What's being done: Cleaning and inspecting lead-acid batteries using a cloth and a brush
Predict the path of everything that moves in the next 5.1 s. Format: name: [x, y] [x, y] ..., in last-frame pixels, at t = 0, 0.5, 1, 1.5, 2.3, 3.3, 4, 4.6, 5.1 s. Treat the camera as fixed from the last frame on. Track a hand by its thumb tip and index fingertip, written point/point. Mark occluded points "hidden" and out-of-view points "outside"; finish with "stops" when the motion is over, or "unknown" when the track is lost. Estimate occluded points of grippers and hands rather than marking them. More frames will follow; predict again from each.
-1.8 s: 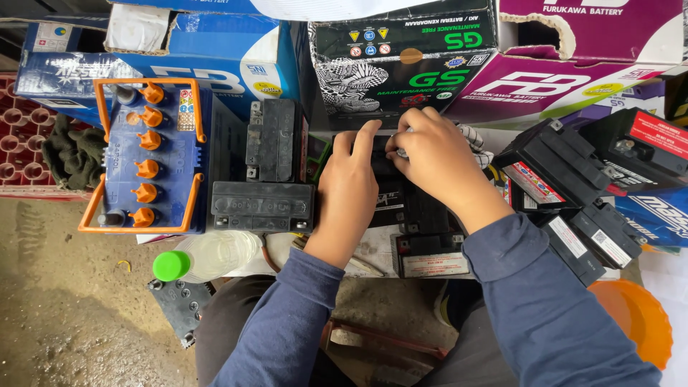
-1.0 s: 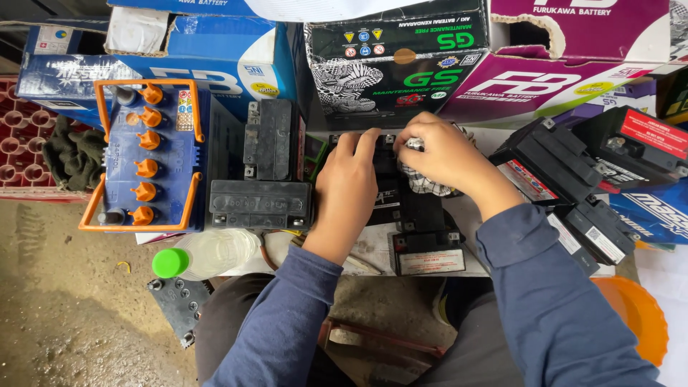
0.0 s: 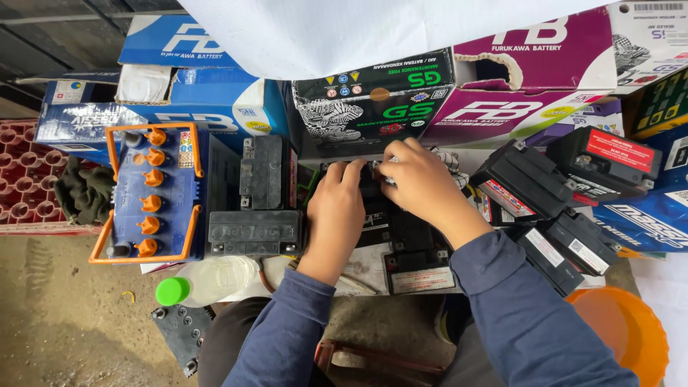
white checkered cloth: [441, 167] [441, 166] [441, 167] [438, 169] [442, 168] [440, 168] [415, 173] [418, 178] [422, 174]
small black battery with grey strip: [368, 181] [366, 180] [365, 179] [364, 179] [365, 177] [360, 178] [361, 177] [352, 170] [353, 173]
left hand: [352, 181]/[357, 161] [353, 178]/[356, 160] [352, 177]/[355, 160] [352, 177]/[355, 161] [351, 178]/[354, 160] [351, 178]/[356, 159] [354, 180]/[353, 161] [366, 201]/[374, 173] [362, 221]/[369, 179]
right hand: [381, 187]/[386, 179] [383, 185]/[389, 177] [383, 181]/[385, 173] [384, 180]/[383, 172] [392, 188]/[390, 183] [387, 190]/[387, 182] [409, 163]/[403, 142] [412, 163]/[406, 147] [445, 135]/[435, 126]

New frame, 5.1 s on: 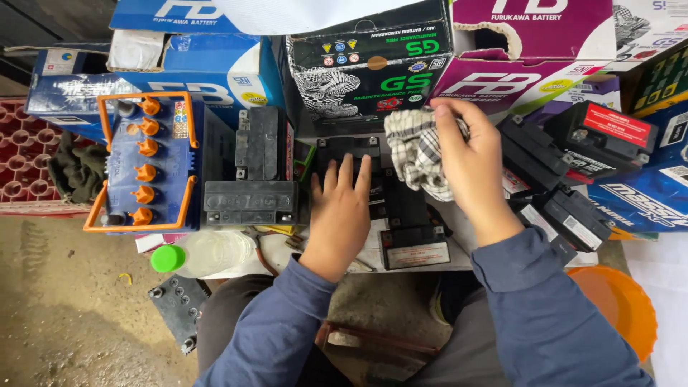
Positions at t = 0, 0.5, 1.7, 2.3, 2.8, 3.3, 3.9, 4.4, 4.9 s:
white checkered cloth: [419, 151] [343, 152] [412, 147] [413, 148] [410, 150] [385, 149] [250, 168] [228, 193] [228, 193]
small black battery with grey strip: [349, 152] [330, 169] [352, 155] [355, 157] [354, 156] [338, 156] stops
left hand: [358, 201]/[365, 158] [353, 213]/[351, 189] [356, 151]/[358, 137] [348, 157]/[350, 141] [330, 162]/[335, 141] [411, 192]/[378, 136] [268, 225]/[245, 162] [277, 206]/[214, 163] [345, 236]/[348, 208]
right hand: [443, 110]/[433, 101] [343, 172]/[340, 150] [416, 133]/[420, 115] [414, 133]/[419, 115] [413, 132]/[417, 115] [391, 147]/[402, 114] [385, 201]/[379, 171] [375, 226]/[381, 191] [379, 212]/[383, 188]

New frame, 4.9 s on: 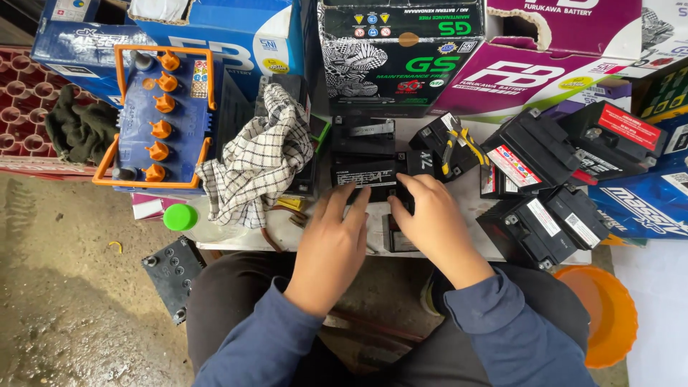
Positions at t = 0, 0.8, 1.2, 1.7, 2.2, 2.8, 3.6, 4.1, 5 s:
small black battery with grey strip: [364, 135] [364, 135] [359, 131] [356, 126] [359, 118] [409, 153] [448, 243] [458, 247] [429, 235]
left hand: [362, 217]/[369, 188] [387, 208]/[374, 174] [389, 209]/[376, 175] [386, 212]/[377, 177] [384, 206]/[377, 179] [361, 202]/[345, 165] [427, 273]/[422, 201] [437, 279]/[440, 197] [375, 213]/[405, 202]
right hand: [393, 197]/[398, 174] [373, 157]/[379, 110] [368, 161]/[366, 103] [368, 163]/[365, 96] [367, 155]/[369, 103] [404, 187]/[449, 140] [449, 272]/[483, 233] [452, 277]/[468, 204] [450, 236]/[452, 228]

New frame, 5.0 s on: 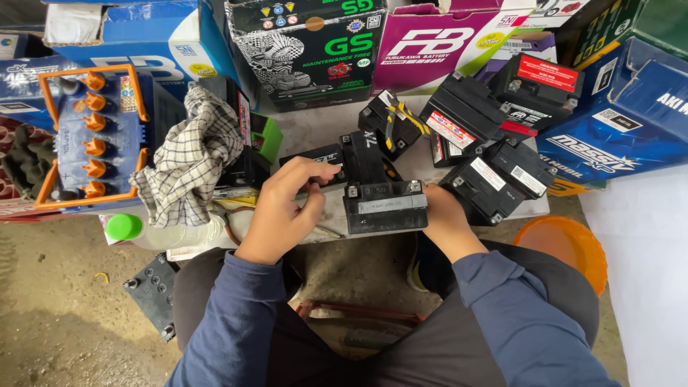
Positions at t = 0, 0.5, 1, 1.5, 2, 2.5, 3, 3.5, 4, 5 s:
worn white and green toothbrush: [326, 230] [326, 230] [326, 230] [276, 227] [333, 212] [337, 206] [338, 207] [336, 201] [340, 198] [339, 193]
left hand: [315, 188]/[338, 171] [293, 212]/[315, 192] [306, 243]/[313, 235] [313, 234]/[322, 225] [324, 216]/[323, 206] [327, 212]/[324, 201] [328, 213]/[327, 201] [325, 207]/[328, 197] [327, 204]/[330, 190] [331, 195]/[335, 180]
right hand: [407, 204]/[411, 197] [408, 202]/[416, 196] [426, 211]/[415, 183] [444, 238]/[439, 236] [459, 201]/[435, 191] [440, 202]/[433, 173] [416, 181]/[416, 160] [415, 203]/[417, 169] [448, 159]/[448, 144] [409, 203]/[420, 170]

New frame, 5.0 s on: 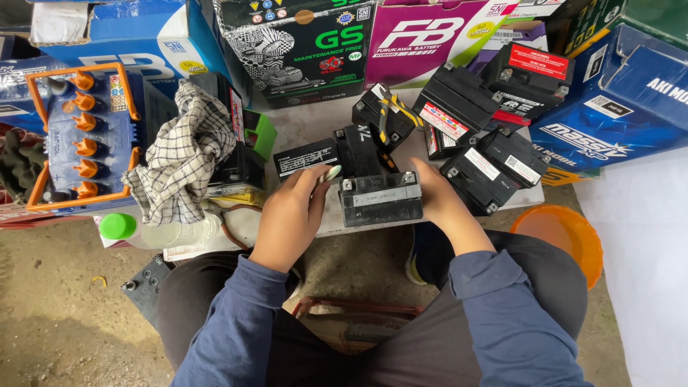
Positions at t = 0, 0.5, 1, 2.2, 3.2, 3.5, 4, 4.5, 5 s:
worn white and green toothbrush: [328, 175] [329, 188] [445, 186] [399, 180] [394, 177] [440, 146] [408, 143] [412, 160] [427, 167]
left hand: [323, 183]/[326, 168] [345, 214]/[364, 203] [388, 255]/[395, 249] [356, 222]/[337, 144] [355, 223]/[339, 144] [347, 199]/[349, 160] [349, 166]/[354, 165] [372, 230]/[344, 154] [360, 218]/[349, 142]
right hand: [402, 191]/[413, 159] [460, 176]/[441, 173] [438, 212]/[412, 210] [434, 195]/[416, 182] [429, 193]/[406, 176] [450, 166]/[447, 153] [416, 168]/[406, 168] [421, 197]/[403, 174] [411, 220]/[415, 198]

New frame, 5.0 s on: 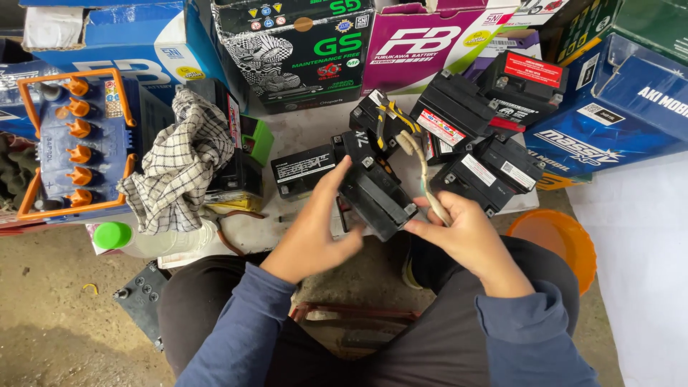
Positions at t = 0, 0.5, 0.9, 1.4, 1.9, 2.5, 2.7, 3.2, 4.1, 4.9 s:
small black battery with grey strip: [376, 198] [368, 205] [367, 205] [367, 205] [367, 205] [365, 203] [364, 205] [367, 203] [368, 206] [363, 208]
worn white and green toothbrush: [425, 177] [410, 189] [404, 195] [408, 198] [396, 206] [414, 181] [402, 167] [367, 159] stops
left hand: [358, 229]/[348, 153] [368, 253]/[348, 147] [367, 252]/[349, 146] [367, 251]/[349, 145] [367, 251]/[350, 146] [363, 251]/[348, 145] [362, 253]/[347, 144] [367, 254]/[343, 145] [364, 255]/[351, 146] [363, 264]/[355, 155]
right hand: [409, 230]/[413, 208] [398, 237]/[397, 219] [402, 236]/[400, 228] [403, 234]/[406, 228] [401, 230]/[398, 215] [434, 201]/[421, 192] [418, 187]/[414, 177] [386, 179]/[385, 155] [402, 177]/[400, 173] [439, 169]/[443, 151]

